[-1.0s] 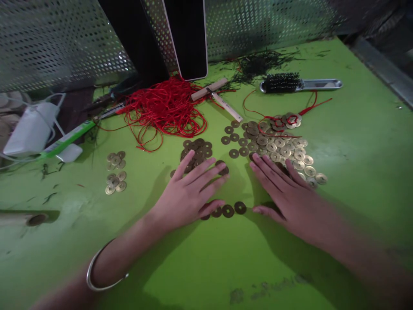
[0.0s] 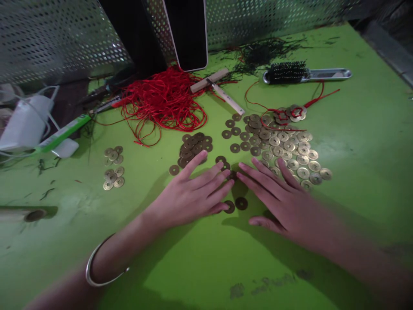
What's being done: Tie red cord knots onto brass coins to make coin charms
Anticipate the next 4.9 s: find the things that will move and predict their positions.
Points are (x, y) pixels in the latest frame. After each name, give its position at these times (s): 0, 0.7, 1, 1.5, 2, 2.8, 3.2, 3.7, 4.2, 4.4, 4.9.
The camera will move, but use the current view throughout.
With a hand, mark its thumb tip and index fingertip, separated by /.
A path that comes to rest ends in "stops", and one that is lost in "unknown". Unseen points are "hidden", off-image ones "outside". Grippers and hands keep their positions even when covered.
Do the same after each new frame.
brass coin: (221, 161) (221, 161) (221, 161) (217, 161) (214, 165) (211, 172) (210, 172) (209, 176) (210, 176) (212, 176) (232, 170)
brass coin: (226, 167) (226, 167) (224, 170) (221, 169) (221, 169) (221, 169) (221, 169) (221, 169) (221, 169) (221, 169) (233, 160)
brass coin: (232, 176) (233, 176) (230, 179) (238, 176) (244, 178) (247, 175) (252, 178) (247, 182) (247, 181) (243, 181) hidden
left hand: (226, 205)/(232, 183) (230, 208)/(233, 181) (222, 188)/(225, 171) (209, 170)/(218, 159) (210, 159)/(214, 160) (208, 173)/(215, 163) (201, 191)/(210, 178) (207, 202)/(211, 182) (205, 200)/(209, 184) (207, 201)/(214, 184) (227, 210)/(230, 179)
right hand: (245, 224)/(239, 175) (245, 220)/(240, 174) (244, 221)/(233, 185) (247, 206)/(235, 183) (253, 189)/(242, 181) (255, 182)/(247, 182) (261, 180)/(254, 179) (267, 192)/(255, 187) (265, 196)/(249, 187) (263, 197)/(245, 187) (250, 196)/(239, 168)

